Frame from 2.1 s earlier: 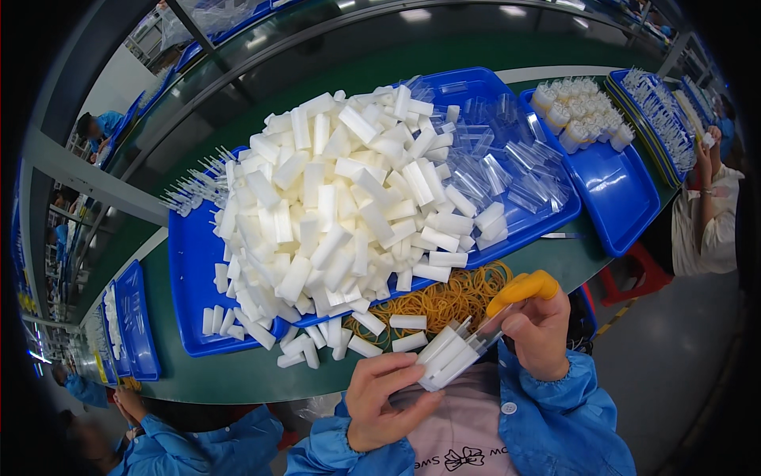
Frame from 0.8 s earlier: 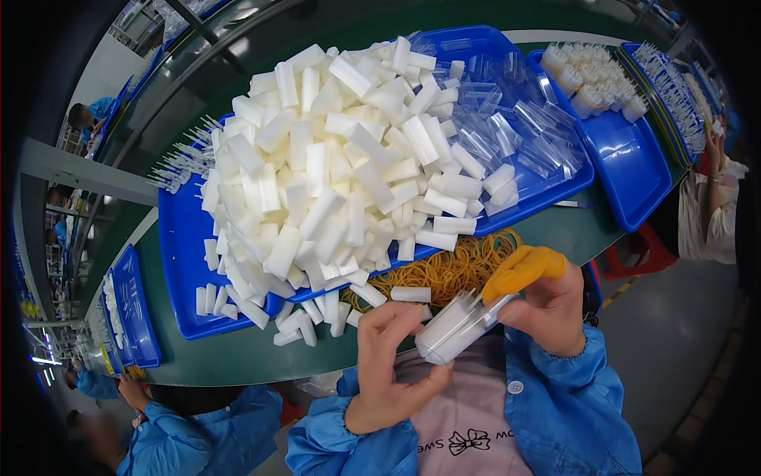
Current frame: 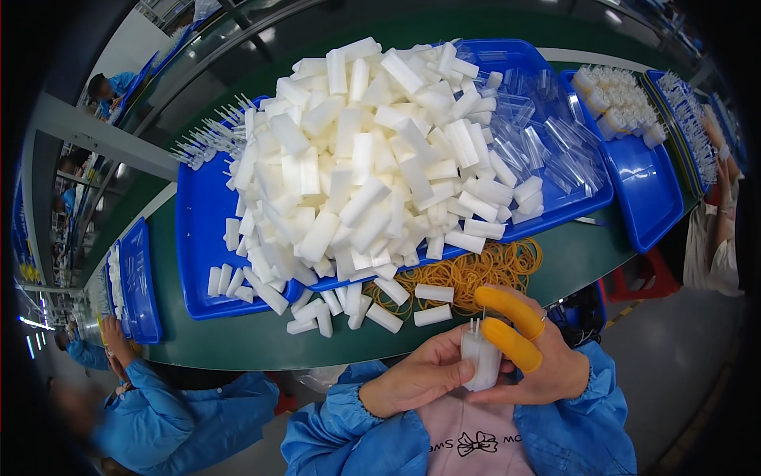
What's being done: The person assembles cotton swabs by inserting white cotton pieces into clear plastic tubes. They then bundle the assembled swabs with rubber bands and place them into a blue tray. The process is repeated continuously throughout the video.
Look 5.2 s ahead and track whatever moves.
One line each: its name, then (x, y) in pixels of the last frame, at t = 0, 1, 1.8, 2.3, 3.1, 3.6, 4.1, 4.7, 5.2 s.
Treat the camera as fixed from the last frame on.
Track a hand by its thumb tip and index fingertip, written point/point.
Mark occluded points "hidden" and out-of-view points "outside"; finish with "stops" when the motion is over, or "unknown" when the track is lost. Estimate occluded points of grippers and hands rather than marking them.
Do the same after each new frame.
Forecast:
round holder filled with white cotton pieces: (479, 357) (406, 345) (468, 361) (406, 349) (436, 349) (442, 354) (447, 338) (456, 340) (460, 338)
yellow rubber band: hidden hidden (442, 396) (457, 361) (437, 369) (442, 373) (440, 355) (446, 346) (453, 348)
metal tweezers: (589, 221) (589, 221) (589, 221) (589, 221) (589, 221) (582, 232) (619, 271) (597, 290) (538, 308)
left hand: (471, 364)/(501, 332) (445, 360)/(434, 298) (478, 388)/(489, 355) (436, 381)/(432, 333) (440, 373)/(455, 298) (432, 338)/(467, 303) (467, 367)/(461, 301) (478, 362)/(467, 299) (476, 352)/(465, 295)
right hand: (475, 395)/(474, 331) (495, 270)/(504, 260) (447, 415)/(443, 396) (530, 414)/(502, 405) (558, 277)/(567, 254) (592, 242)/(598, 228) (612, 274)/(615, 262) (573, 294)/(568, 285) (513, 326)/(501, 313)

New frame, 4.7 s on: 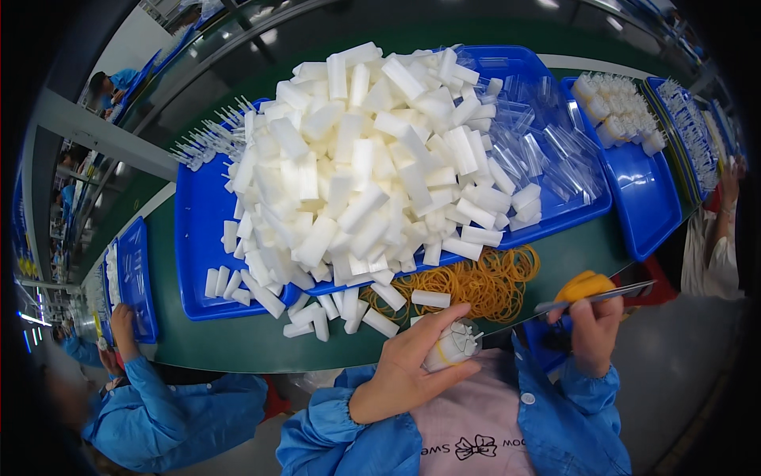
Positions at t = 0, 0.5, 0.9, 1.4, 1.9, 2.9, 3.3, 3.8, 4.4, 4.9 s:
round holder filled with white cotton pieces: (452, 346) (457, 344) (457, 349) (451, 359) (450, 353) (450, 362) (450, 362) (453, 365) (455, 365) (459, 355)
yellow rubber band: (442, 352) (450, 354) (449, 357) (442, 364) (440, 364) (445, 379) (445, 378) (444, 380) (445, 370) (454, 357)
metal tweezers: (594, 297) (535, 315) (532, 321) (538, 317) (543, 304) (535, 294) (530, 292) (558, 300) (557, 319) (538, 308)
left hand: (474, 368)/(463, 305) (472, 358)/(462, 301) (473, 367)/(466, 306) (471, 388)/(474, 323) (463, 377)/(472, 329) (441, 375)/(470, 349) (439, 373)/(472, 350) (444, 379)/(469, 357) (471, 392)/(472, 340) (478, 369)/(460, 323)
right hand: (570, 301)/(565, 292) (510, 333)/(498, 320) (508, 339)/(500, 327) (501, 350)/(492, 340) (501, 341)/(488, 333) (508, 328)/(484, 324) (498, 333)/(476, 327) (511, 339)/(497, 331) (521, 349)/(509, 335) (514, 327)/(501, 317)

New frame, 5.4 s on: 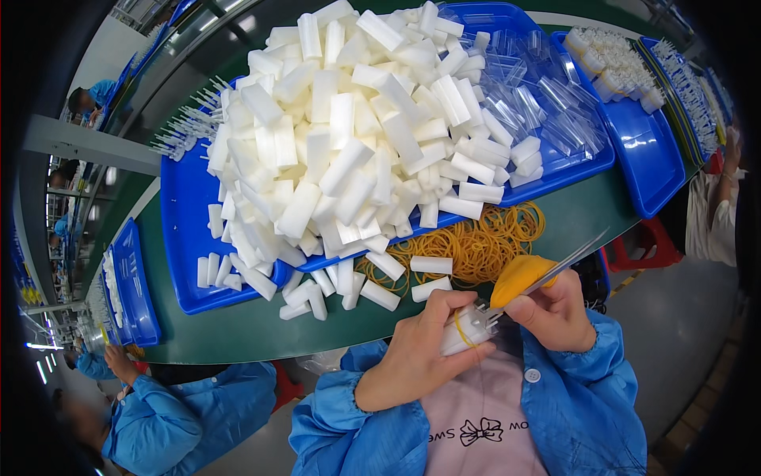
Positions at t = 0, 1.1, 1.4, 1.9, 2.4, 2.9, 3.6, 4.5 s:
round holder filled with white cotton pieces: (467, 330) (456, 340) (451, 331) (455, 325) (473, 331) (473, 332) (476, 321) (477, 318)
yellow rubber band: (463, 333) (456, 357) (452, 340) (457, 322) (473, 325) (473, 327) (474, 315) (477, 313)
metal tweezers: (549, 274) (625, 213) (612, 210) (585, 206) stops
left hand: (487, 347)/(466, 295) (450, 367)/(475, 299) (422, 313)/(478, 284) (429, 324)/(470, 274) (447, 331)/(493, 300) (448, 343)/(490, 300) (462, 331)/(485, 288) (465, 332)/(484, 284)
right hand: (510, 304)/(497, 294) (617, 202)/(619, 190) (613, 200)/(615, 188) (528, 349)/(542, 256) (481, 365)/(485, 281) (481, 369)/(482, 286) (473, 360)/(480, 282) (497, 360)/(491, 260)

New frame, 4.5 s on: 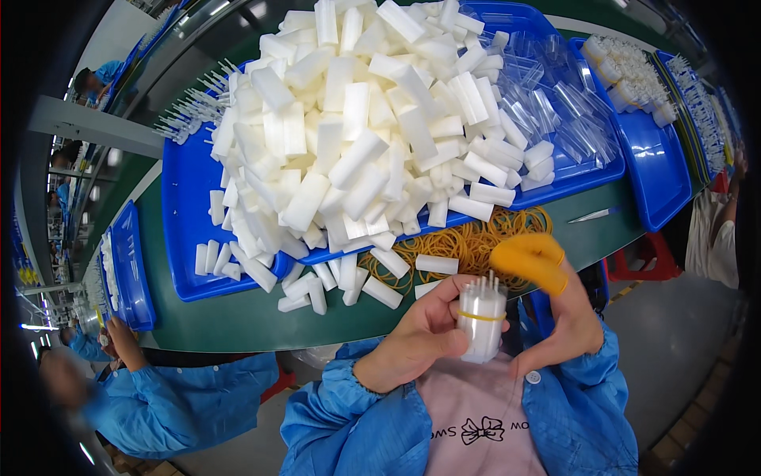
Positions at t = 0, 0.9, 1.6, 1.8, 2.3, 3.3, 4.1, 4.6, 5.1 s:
round holder filled with white cotton pieces: (480, 321) (498, 339) (487, 314) (477, 304) (476, 314) (485, 341) (479, 338) (487, 355) (666, 124)
yellow rubber band: (480, 317) (508, 343) (496, 316) (477, 306) (476, 331) (495, 319) (471, 319) hidden hidden
left hand: (469, 336)/(488, 287) (480, 375)/(482, 308) (475, 350)/(458, 296) (482, 343)/(449, 296) (467, 341)/(457, 265) (492, 372)/(486, 306) (467, 360)/(495, 288) (473, 353)/(478, 308) (225, 318)/(231, 289)
right hand: (499, 366)/(501, 264) (495, 381)/(511, 334) (504, 356)/(536, 287) (481, 360)/(522, 303) (469, 353)/(481, 307) (489, 349)/(491, 358) (491, 350)/(483, 362) (510, 402)/(489, 346) (672, 124)/(680, 121)

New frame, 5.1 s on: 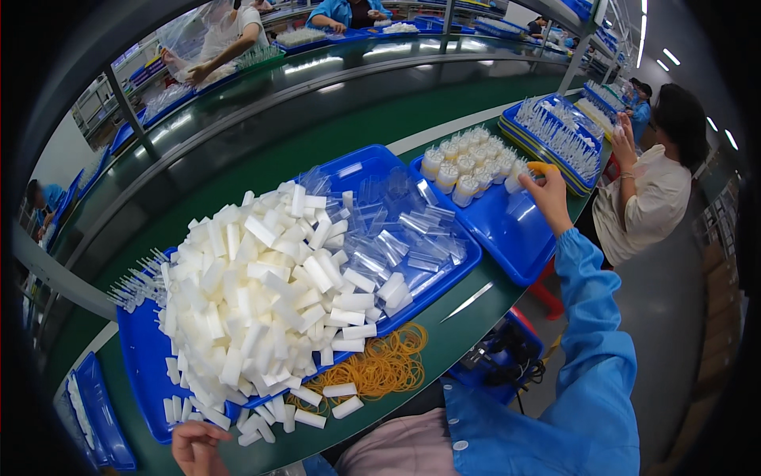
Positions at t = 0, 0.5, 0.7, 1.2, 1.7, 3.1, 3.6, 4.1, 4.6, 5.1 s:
clear pronged plastic holder: hidden hidden hidden hidden (142, 354) (135, 359) (150, 369) (152, 400) (362, 453) (370, 449)
white cotton piece: hidden hidden hidden hidden hidden (394, 423) (397, 414) (416, 426) (380, 393) (387, 410)
left hand: (200, 445)/(200, 428) (129, 379)/(131, 367) (129, 361)/(130, 353) (151, 343)/(145, 333) (146, 345)/(145, 342) (120, 332)/(130, 344) (150, 357)/(141, 369) (165, 420)/(156, 415) outside/(349, 468) (360, 474)/(357, 463)
right hand: (522, 177)/(531, 166) (514, 160)/(523, 148) (494, 333)/(493, 330) unknown

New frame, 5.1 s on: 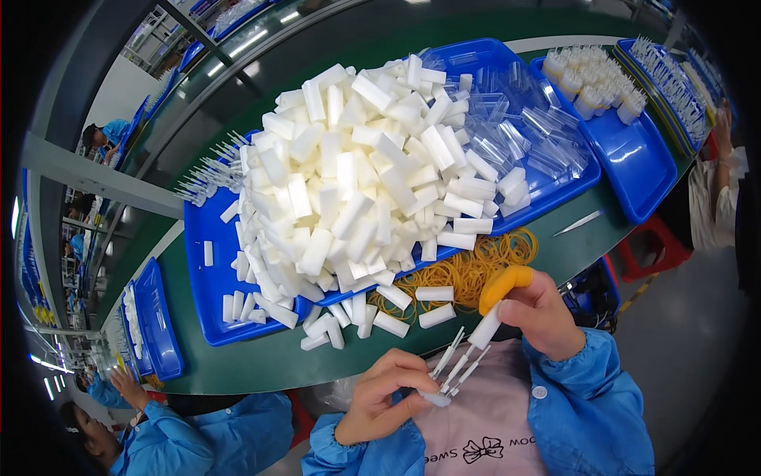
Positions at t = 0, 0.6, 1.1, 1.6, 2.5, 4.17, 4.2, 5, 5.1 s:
clear pronged plastic holder: (452, 371) (419, 351) (418, 355) (441, 353) (455, 353) (462, 327) (468, 329) (478, 328) (480, 330)
white cotton piece: (487, 326) (422, 354) (424, 361) (451, 363) (468, 365) (471, 334) (477, 335) (489, 333) (492, 334)
white cotton piece: (434, 294) (433, 292) (460, 303) (467, 336) (477, 344) (465, 326) (470, 327) (475, 326) (478, 327)
white cotton piece: hidden hidden hidden hidden hidden (523, 250) (522, 253) (507, 280) (505, 294)
white cotton piece: hidden hidden hidden hidden hidden (554, 236) (552, 238) (536, 248) (538, 257)
left hand: (432, 399)/(434, 386) (412, 380)/(399, 366) (399, 379)/(400, 373) (401, 394)/(434, 382) (429, 395)/(454, 382) (442, 362)/(449, 349) (447, 363)/(455, 353) (453, 371)/(476, 354) (455, 375)/(478, 359)
right hand: (499, 311)/(487, 298) (455, 329)/(446, 292) (477, 299)/(474, 283) (477, 316)/(470, 309) (493, 329)/(486, 316) (526, 239)/(519, 230) (527, 243)/(516, 238) (513, 262)/(507, 254) (512, 278)/(504, 268)

